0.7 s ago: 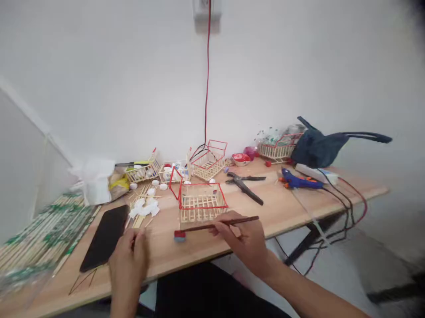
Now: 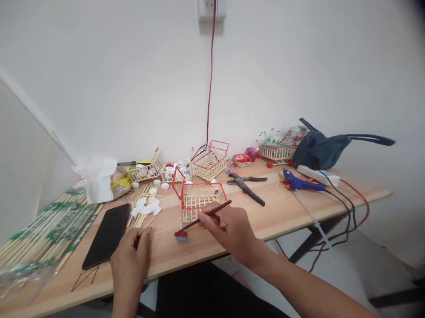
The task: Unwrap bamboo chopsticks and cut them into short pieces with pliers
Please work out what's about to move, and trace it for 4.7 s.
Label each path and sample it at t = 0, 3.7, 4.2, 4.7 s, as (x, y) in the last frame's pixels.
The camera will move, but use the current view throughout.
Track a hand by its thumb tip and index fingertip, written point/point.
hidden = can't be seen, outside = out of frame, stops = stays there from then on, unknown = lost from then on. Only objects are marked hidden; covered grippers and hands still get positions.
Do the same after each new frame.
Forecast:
right hand: (202, 215)/(200, 220) (242, 159)/(241, 162) (229, 163)/(227, 164) (226, 164)/(226, 165)

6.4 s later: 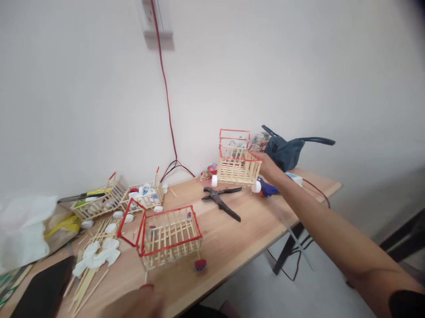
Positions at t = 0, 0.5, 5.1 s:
stick shopping cart with red wheels: (170, 238) (170, 238) (190, 185)
stick shopping cart with white wheels: (238, 166) (269, 158) (231, 177)
black cutting pliers: (220, 201) (220, 198) (245, 214)
right hand: (240, 163)/(240, 163) (271, 154)/(269, 156) (236, 166)/(237, 170)

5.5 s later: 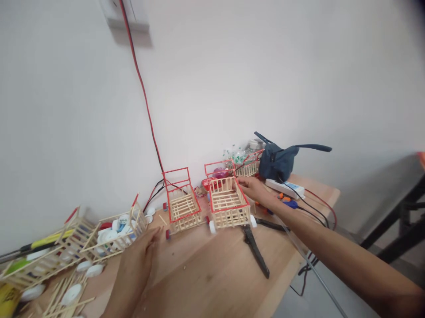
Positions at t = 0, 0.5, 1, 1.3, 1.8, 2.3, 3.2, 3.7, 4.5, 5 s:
stick shopping cart with white wheels: (228, 203) (247, 199) (239, 204) (236, 207) (238, 207) (231, 203) (223, 200) (227, 201) (218, 205) (215, 203)
left hand: (154, 239)/(160, 232) (97, 255)/(102, 240) (113, 243)/(114, 247) (110, 246)/(111, 252) (110, 246)/(113, 251) (113, 249)/(117, 238) (167, 246)/(169, 242) (185, 248)/(185, 236) (174, 253)/(183, 232) (170, 255)/(177, 237)
right hand: (234, 186)/(233, 189) (240, 185)/(241, 184) (230, 189)/(231, 188) (226, 192)/(231, 191) (227, 193)/(234, 192) unknown

